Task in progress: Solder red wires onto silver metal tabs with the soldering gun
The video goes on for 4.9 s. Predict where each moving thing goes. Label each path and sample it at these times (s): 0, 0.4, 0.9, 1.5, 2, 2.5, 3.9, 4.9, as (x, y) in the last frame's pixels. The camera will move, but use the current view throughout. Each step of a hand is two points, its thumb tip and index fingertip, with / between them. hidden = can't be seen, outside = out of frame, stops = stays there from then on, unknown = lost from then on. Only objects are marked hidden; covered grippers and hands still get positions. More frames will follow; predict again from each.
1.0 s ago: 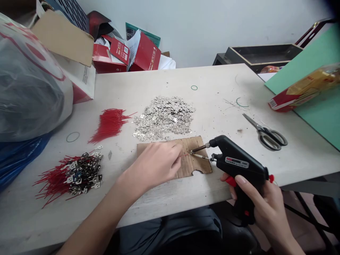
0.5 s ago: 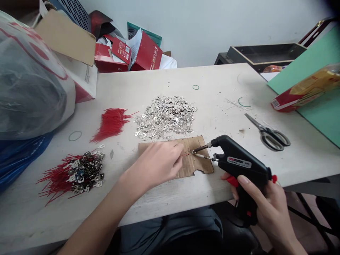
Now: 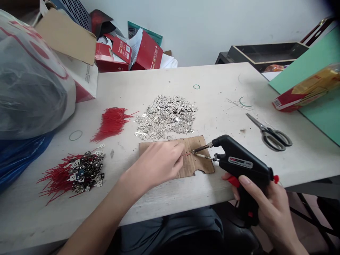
black and red soldering gun: (245, 168) (245, 168) (245, 168) (249, 168) (250, 168) (250, 167) (255, 165) (256, 165)
short red wire: (187, 153) (187, 153) (188, 153) (188, 153) (188, 153) (188, 152) (199, 163) (202, 171)
silver metal tab: (193, 152) (193, 152) (193, 152) (193, 152) (193, 152) (193, 152) (214, 161) (222, 171)
left hand: (178, 155)/(174, 163) (177, 155)/(174, 163) (179, 155)/(175, 163) (178, 155)/(175, 162) (178, 155)/(174, 163) (178, 155)/(174, 163) (188, 164)/(186, 171) (190, 171)/(189, 180)
right hand: (238, 173)/(229, 178) (239, 173)/(235, 186) (239, 173)/(233, 183) (243, 174)/(232, 176) (244, 173)/(233, 177) (243, 173)/(233, 175) (250, 171)/(236, 171) (250, 172)/(238, 171)

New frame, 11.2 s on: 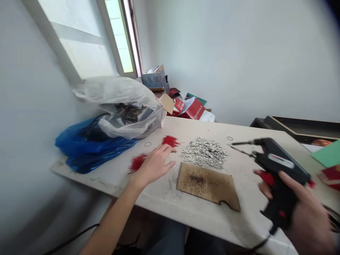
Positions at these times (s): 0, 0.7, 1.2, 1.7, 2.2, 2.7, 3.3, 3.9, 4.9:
silver metal tab: hidden hidden (221, 157) (223, 163) (224, 169) (226, 176) (227, 178) stops
left hand: (174, 160)/(177, 153) (197, 152)/(197, 153) (217, 160)/(217, 162) (220, 178)/(220, 185) (220, 178)/(229, 182) (220, 179)/(230, 178) (224, 182)/(219, 181) (193, 158)/(191, 156) (166, 146)/(168, 149)

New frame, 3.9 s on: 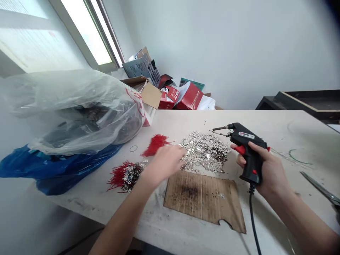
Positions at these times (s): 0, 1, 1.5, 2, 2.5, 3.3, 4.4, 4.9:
black and red soldering gun: (248, 144) (250, 145) (310, 171) (296, 246) (292, 245) stops
short red wire: hidden hidden (166, 142) (206, 177) (207, 188) stops
left hand: (184, 162)/(182, 161) (152, 151)/(155, 153) (161, 142)/(160, 143) (202, 174)/(202, 178) (200, 186)/(200, 191) stops
right hand: (245, 141)/(238, 140) (246, 141)/(237, 142) (289, 177)/(281, 173) (282, 249)/(268, 249) (279, 249)/(266, 250) (278, 246)/outside (280, 245)/outside (281, 246)/(272, 254)

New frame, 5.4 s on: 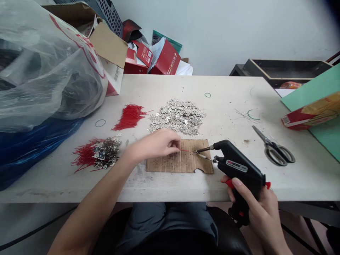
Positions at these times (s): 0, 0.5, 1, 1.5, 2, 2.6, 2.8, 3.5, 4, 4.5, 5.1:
right hand: (234, 175)/(228, 182) (234, 175)/(228, 183) (234, 175)/(228, 182) (234, 174)/(228, 181) (235, 175)/(228, 176) (234, 175)/(228, 172) (234, 174)/(228, 172) (234, 174)/(228, 176) stops

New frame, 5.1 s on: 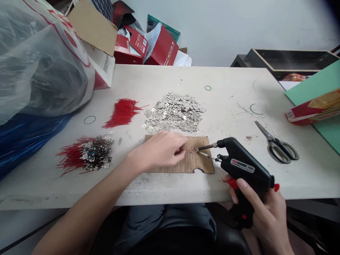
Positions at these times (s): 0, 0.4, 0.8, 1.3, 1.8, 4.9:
black and red soldering gun: (247, 171) (247, 171) (247, 171) (247, 171) (247, 170) (283, 108)
left hand: (181, 150)/(176, 154) (181, 150)/(176, 154) (180, 150)/(177, 153) (179, 149)/(176, 153) (180, 149)/(176, 154) (146, 132)/(148, 117)
right hand: (238, 176)/(229, 176) (238, 175)/(229, 178) (237, 175)/(228, 177) (237, 176)/(229, 178) (237, 175)/(229, 178) (278, 95)/(254, 94)

